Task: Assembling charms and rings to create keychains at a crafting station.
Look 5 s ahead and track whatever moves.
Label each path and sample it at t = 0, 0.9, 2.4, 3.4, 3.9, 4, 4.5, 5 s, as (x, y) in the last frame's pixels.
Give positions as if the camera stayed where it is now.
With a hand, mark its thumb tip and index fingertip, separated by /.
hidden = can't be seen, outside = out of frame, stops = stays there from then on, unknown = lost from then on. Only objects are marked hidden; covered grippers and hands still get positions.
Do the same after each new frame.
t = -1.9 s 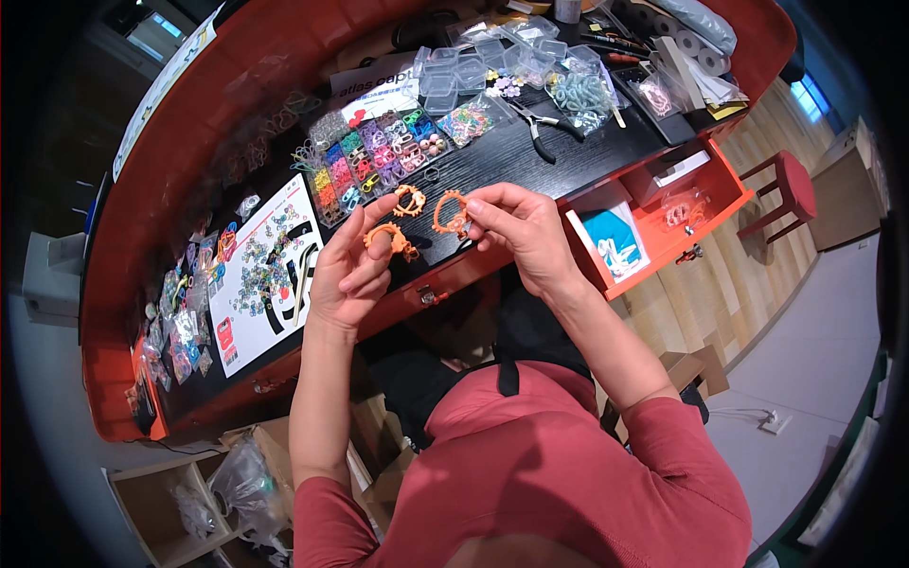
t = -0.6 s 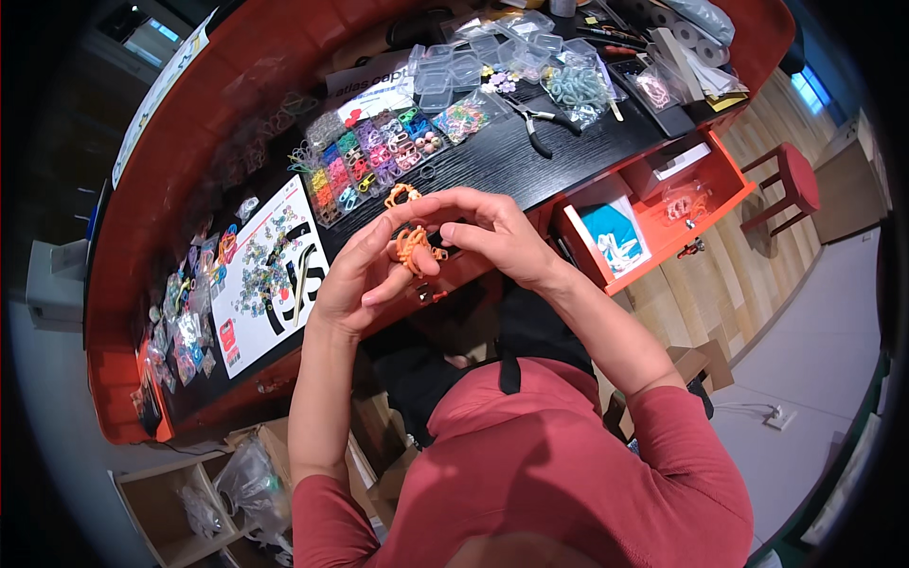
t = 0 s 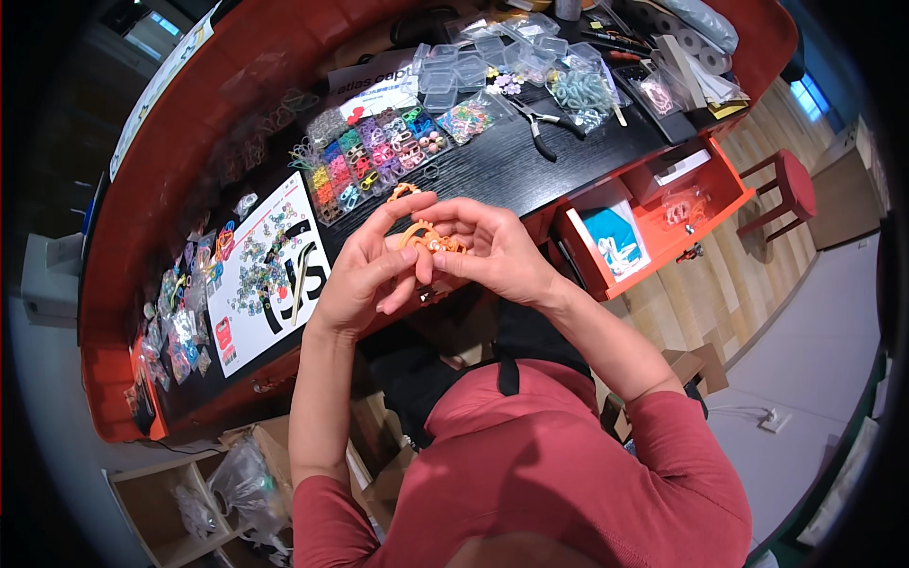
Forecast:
orange ring keychain with charm: (415, 240) (405, 234) (390, 236) (391, 258) (396, 250) (402, 236) (422, 201) (414, 205)
orange ring keychain with charm: (432, 239) (416, 231) (411, 233) (403, 254) (404, 242) (408, 226) (428, 195) (420, 198)
left hand: (412, 247)/(430, 202) (403, 234)/(410, 203) (350, 216)/(391, 195) (364, 230)/(404, 205) (377, 227)/(407, 200) (374, 214)/(401, 196) (414, 200)/(417, 198) (409, 206)/(419, 202)
right hand: (434, 259)/(420, 219) (439, 237)/(434, 219) (431, 223)/(428, 236) (418, 224)/(404, 248) (413, 234)/(406, 231) (419, 217)/(412, 213) (442, 171)/(426, 169) (431, 210)/(418, 177)

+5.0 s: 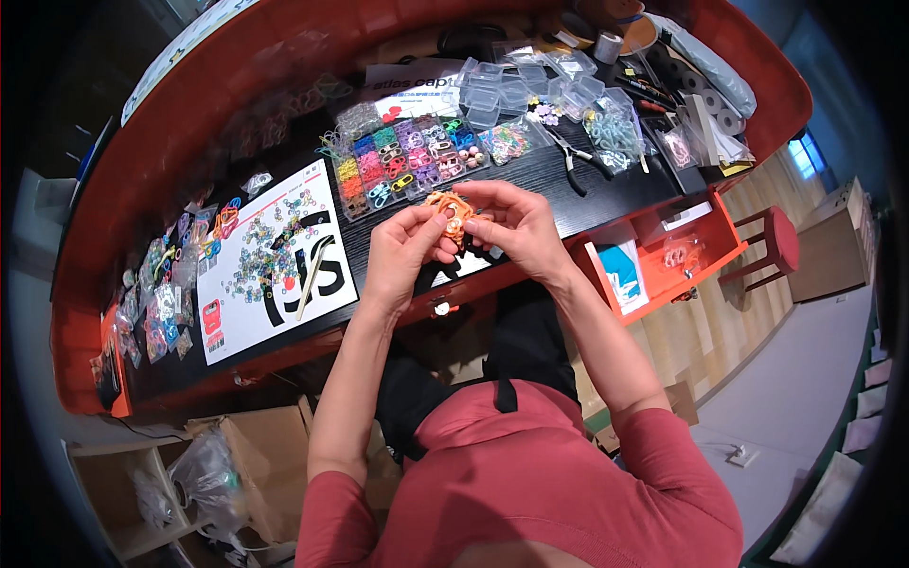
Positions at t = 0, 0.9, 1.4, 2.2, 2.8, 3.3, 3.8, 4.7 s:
orange ring keychain with charm: (446, 216) (444, 237) (401, 233) (393, 230) (390, 231) (391, 230) (392, 228) (432, 245)
orange ring keychain with charm: (454, 210) (457, 235) (494, 189) stops
left hand: (441, 216)/(449, 213) (450, 250)/(445, 244) (395, 238)/(393, 240) (388, 242)/(388, 238) (386, 242)/(387, 237) unknown
right hand: (465, 223)/(455, 189) (476, 226)/(478, 223) (528, 172)/(517, 166) (512, 201)/(502, 188) (504, 199)/(506, 178) (517, 197)/(504, 177) (494, 213)/(487, 205) (448, 249)/(441, 249)

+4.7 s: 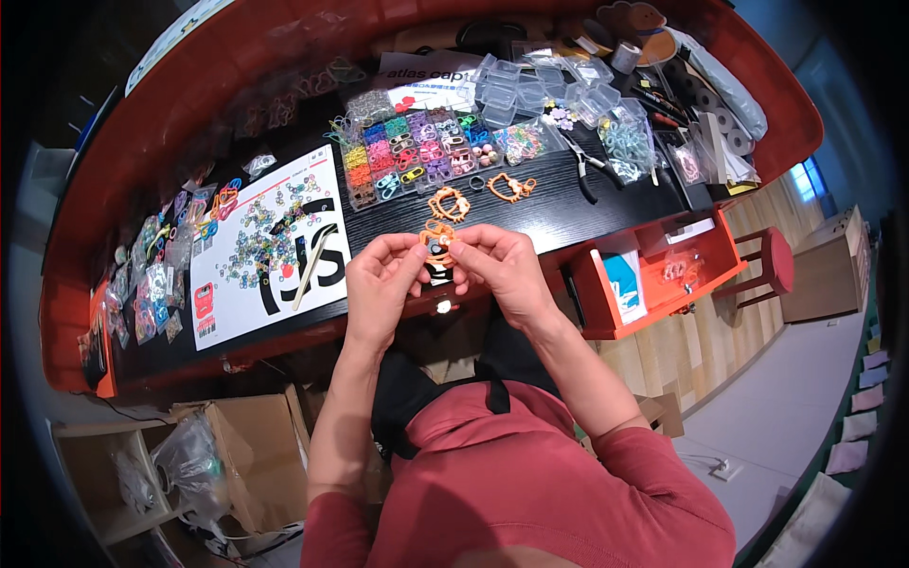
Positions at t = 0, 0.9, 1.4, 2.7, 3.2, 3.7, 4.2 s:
orange ring keychain with charm: (438, 241) (433, 249) (433, 251) (428, 249) (427, 253) (426, 268) (429, 270)
orange ring keychain with charm: (507, 186) (507, 186) (507, 186) (478, 209) (440, 253) (432, 266) (438, 271)
left hand: (422, 248)/(421, 240) (412, 250)/(420, 249) (409, 246)/(418, 247) (403, 239)/(415, 243) (410, 241)/(423, 244) (410, 257)/(416, 261) (426, 277)/(426, 261)
right hand: (454, 247)/(446, 246) (446, 248)/(436, 250) (449, 244)/(440, 252) (484, 226)/(488, 191) (449, 267)/(448, 239) (442, 268)/(430, 233) (439, 278)/(439, 265)

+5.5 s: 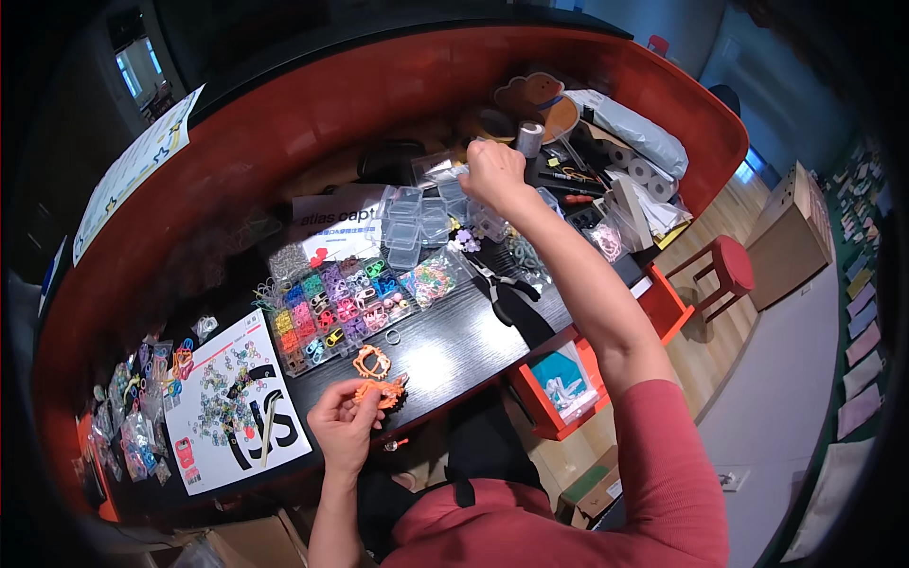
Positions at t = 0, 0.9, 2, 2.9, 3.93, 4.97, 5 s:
orange ring keychain with charm: (375, 393) (382, 389) (338, 385) (338, 385) (334, 378) (316, 378) (318, 374)
orange ring keychain with charm: (384, 393) (389, 390) (345, 388) (345, 388) (344, 374) (327, 364) (328, 361)
small clear zip bag: hidden (483, 144) (417, 385) (397, 445) (302, 481) (345, 397) (346, 395)
left hand: (374, 392)/(367, 382) (380, 380)/(378, 373) (421, 416)/(414, 406) (391, 463)/(384, 461) (280, 480)/(277, 472) (309, 366)/(308, 349) (310, 366)/(309, 348)
right hand: (465, 175)/(477, 164) (513, 137)/(515, 138) (420, 417)/(427, 413) (425, 458)/(433, 462) (354, 381)/(351, 369) (344, 374)/(342, 356) (345, 371)/(343, 353)

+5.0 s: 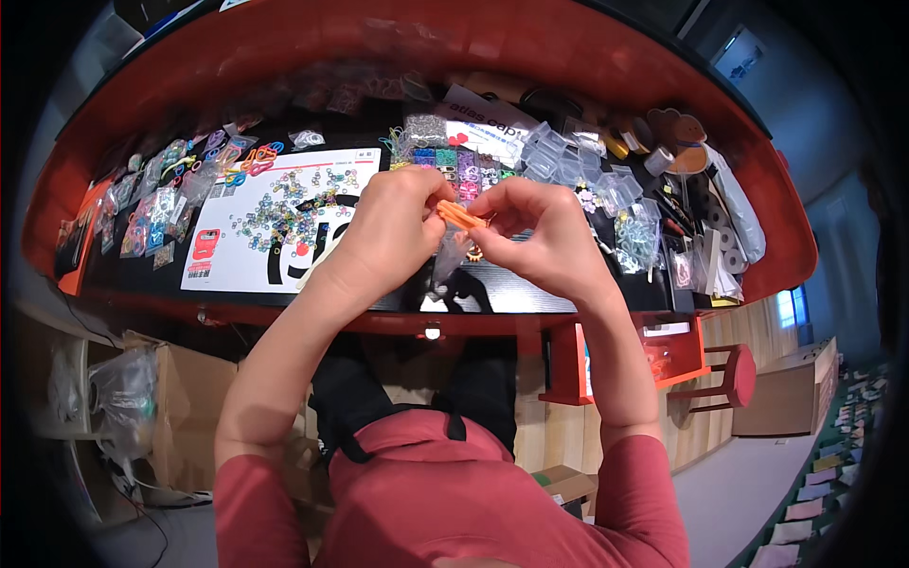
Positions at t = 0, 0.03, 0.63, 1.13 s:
orange ring keychain with charm: (456, 216) (458, 214) (481, 208) hidden
orange ring keychain with charm: (462, 214) (464, 213) (484, 206) hidden
left hand: (436, 209)/(443, 195) (436, 210)/(444, 195) (450, 206)/(452, 200) (453, 212)/(459, 206)

